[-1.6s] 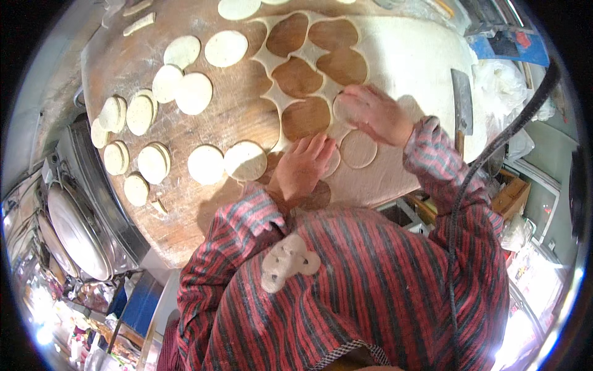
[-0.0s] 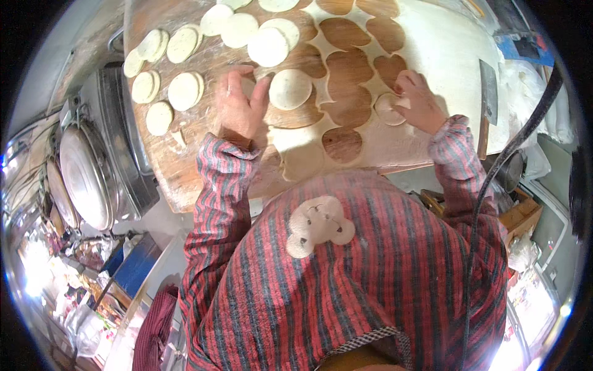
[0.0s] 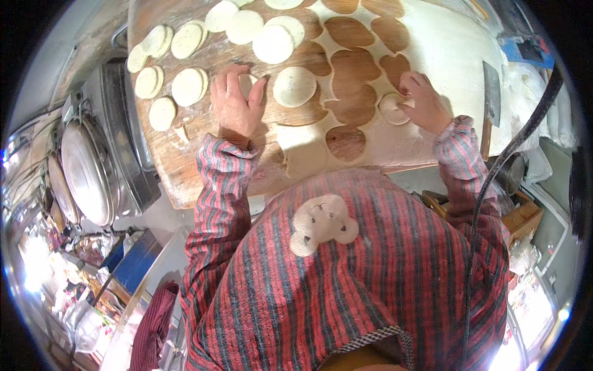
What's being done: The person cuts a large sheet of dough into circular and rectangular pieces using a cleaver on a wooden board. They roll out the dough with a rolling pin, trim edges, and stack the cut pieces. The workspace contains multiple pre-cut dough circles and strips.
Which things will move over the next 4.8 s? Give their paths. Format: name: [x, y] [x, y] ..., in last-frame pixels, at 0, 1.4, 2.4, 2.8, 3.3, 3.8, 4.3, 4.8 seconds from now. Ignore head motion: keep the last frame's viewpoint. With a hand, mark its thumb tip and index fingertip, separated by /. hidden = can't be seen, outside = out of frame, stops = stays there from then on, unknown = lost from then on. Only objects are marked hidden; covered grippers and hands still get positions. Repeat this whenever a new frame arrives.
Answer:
cleaver with wooden handle: [491, 98] [491, 98] [491, 98] [491, 98] [490, 94] [402, 144] [368, 141] [384, 142]
round dough piece: [395, 109] [261, 90] stops
round dough piece: hidden [295, 138] [239, 66] stops
left hand: [268, 81]/[247, 68] [309, 165]/[308, 142] [284, 114]/[267, 81] [340, 150]/[344, 115] [299, 141]/[290, 120] [298, 151]/[295, 148] [306, 129]/[299, 127] [323, 152]/[321, 132]
right hand: [401, 102]/[399, 86] [330, 132]/[326, 109] [339, 165]/[342, 146] [455, 133]/[471, 128] [479, 116]/[489, 112] [412, 178]/[412, 170] [381, 172]/[385, 159] [389, 175]/[395, 164]

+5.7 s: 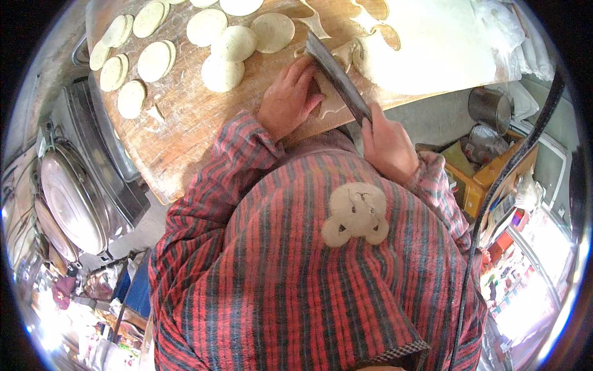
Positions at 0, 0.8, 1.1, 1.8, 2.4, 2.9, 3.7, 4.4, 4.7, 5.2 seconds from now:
cleaver with wooden handle: [339, 80] [322, 87] [342, 67] [347, 82] [427, 110] [458, 103] [441, 78] [423, 48] [417, 29] outside
dough strip with flared ends: hidden [276, 97] [292, 87] [182, 95] stops
left hand: [322, 100]/[314, 69] [268, 127]/[259, 95] [284, 120]/[267, 99] [266, 121]/[254, 106] [227, 99]/[208, 78] [369, 73]/[372, 37] [360, 115]/[365, 75] [386, 65]/[371, 23] [388, 58]/[374, 14] [379, 3]/outside
right hand: [364, 122]/[369, 111] [361, 114]/[362, 103] [373, 104]/[377, 91] [372, 116]/[376, 103] [422, 143]/[418, 135] [446, 132]/[440, 127] [433, 115]/[432, 109] [419, 82]/[421, 75] [414, 66]/[416, 64] [408, 27]/[411, 27]

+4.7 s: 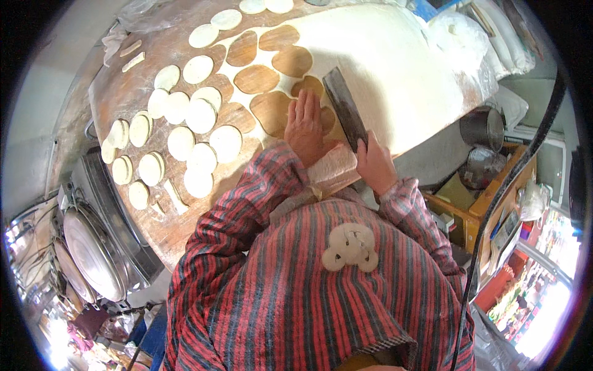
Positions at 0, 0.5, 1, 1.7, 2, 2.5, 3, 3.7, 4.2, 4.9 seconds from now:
cleaver with wooden handle: [346, 109] [332, 75] [327, 51] [395, 56] [421, 81] [358, 96] [312, 126] [306, 87] [309, 145] [298, 143]
lacy dough trimmings: [273, 72] [273, 72] [292, 105] [259, 85] [254, 93] [251, 106] stops
rectangular dough strips: hidden hidden hidden [325, 156] [325, 156] [324, 153] [317, 167] [314, 177] [289, 186] [294, 205]
left hand: [338, 135]/[318, 95] [321, 81]/[310, 56] [306, 42]/[298, 28] [300, 88]/[300, 68] [311, 112]/[310, 95] [306, 176]/[316, 162] [311, 174]/[310, 161] [309, 170]/[292, 150] [298, 183]/[277, 153] [259, 168]/[254, 153]
right hand: [358, 141]/[363, 135] [346, 102]/[352, 98] [336, 72]/[343, 71] [403, 84]/[402, 84] [424, 118]/[428, 109] [393, 132]/[388, 118] [357, 133]/[348, 123] [344, 107]/[343, 100] [344, 165]/[339, 152] [326, 170]/[331, 163]

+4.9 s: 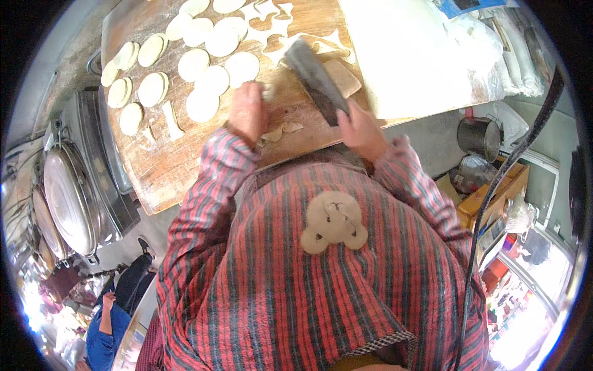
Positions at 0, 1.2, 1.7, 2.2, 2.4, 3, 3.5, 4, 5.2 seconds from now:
cleaver with wooden handle: [317, 82] [351, 87] [351, 73] [338, 92] [350, 79] [351, 78] [338, 88] [327, 69] [316, 96]
rectangular dough strips: [338, 79] [338, 79] [320, 96] [315, 101] [313, 95] [310, 98] [318, 101] [312, 98] [327, 91]
left hand: [270, 104]/[269, 87] [298, 122]/[283, 87] [296, 116]/[298, 88] [309, 106]/[319, 89] [307, 119]/[308, 90] [294, 122]/[287, 92] [313, 108]/[317, 91] [304, 113]/[309, 96] [297, 126]/[302, 111]
right hand: [342, 112]/[346, 109] [372, 115]/[373, 113] [368, 104]/[370, 98] [363, 121]/[368, 116] [376, 115]/[380, 108] [375, 115]/[378, 107] [365, 122]/[368, 115] [352, 98]/[356, 97] [344, 128]/[348, 117]

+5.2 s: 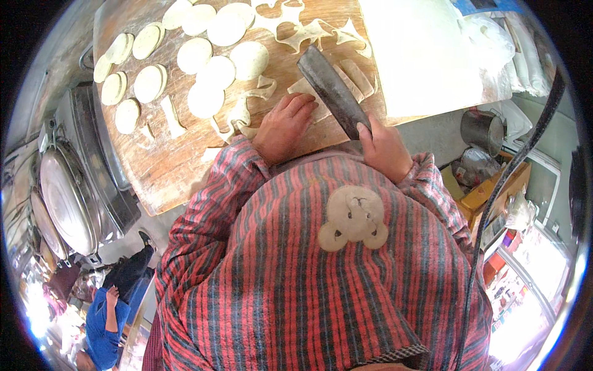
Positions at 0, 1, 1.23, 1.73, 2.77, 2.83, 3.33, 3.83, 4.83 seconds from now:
cleaver with wooden handle: [334, 93] [327, 102] [319, 104] [443, 77] [460, 41] stops
round dough piece: [249, 60] [249, 60] [249, 60] [249, 60] [249, 60] [249, 60] [249, 60] [249, 60] [278, 77]
rectangular dough strips: [338, 86] [338, 86] [338, 86] [338, 86] [339, 89] [344, 89] [298, 90] [160, 149] [151, 171]
left hand: [308, 122]/[314, 106] [296, 130]/[302, 115] [303, 124]/[303, 106] [284, 127]/[287, 111] [339, 83]/[320, 86] [347, 88]/[323, 84] [298, 80]/[292, 71] [168, 142]/[140, 148] [190, 128]/[180, 121]
right hand: [359, 126]/[363, 113] [355, 132]/[359, 125] [341, 135]/[349, 134] [434, 115]/[438, 107] [347, 83]/[342, 68] [348, 83]/[344, 71] [302, 81]/[289, 75] [248, 153]/[229, 152] [288, 92]/[268, 65]

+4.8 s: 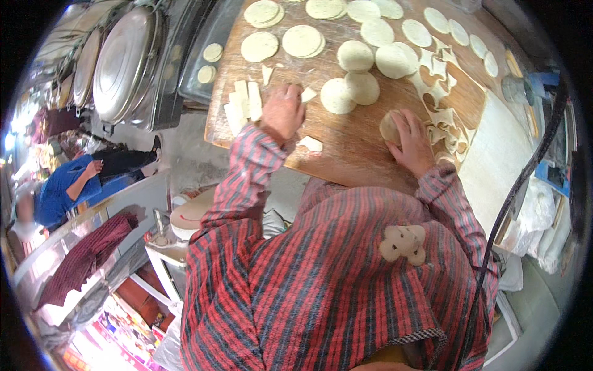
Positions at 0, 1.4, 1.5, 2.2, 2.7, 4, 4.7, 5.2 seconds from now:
round dough piece: [397, 127] [396, 139] [396, 139] [396, 139] [386, 136] [318, 120] stops
lacy dough trimmings: [441, 107] [433, 157] [430, 161] [433, 173] [433, 166] [426, 151] [426, 142] [426, 142]
dough strip with flared ends: hidden [301, 92] [299, 90] [284, 88] stops
small dough scrap: [310, 144] [310, 144] [310, 144] [362, 157] hidden hidden hidden hidden
left hand: [302, 102]/[297, 90] [307, 125]/[294, 105] [299, 112]/[289, 90] [342, 163]/[347, 158] [390, 135]/[378, 117] [415, 170]/[423, 131] [418, 167]/[424, 157] [416, 167]/[424, 155]
right hand: [390, 141]/[395, 111] [434, 148]/[433, 125] [440, 146]/[444, 122] [439, 139]/[448, 121] [409, 165]/[414, 138] [432, 124]/[433, 104] [466, 90]/[464, 83] [475, 70]/[474, 68]

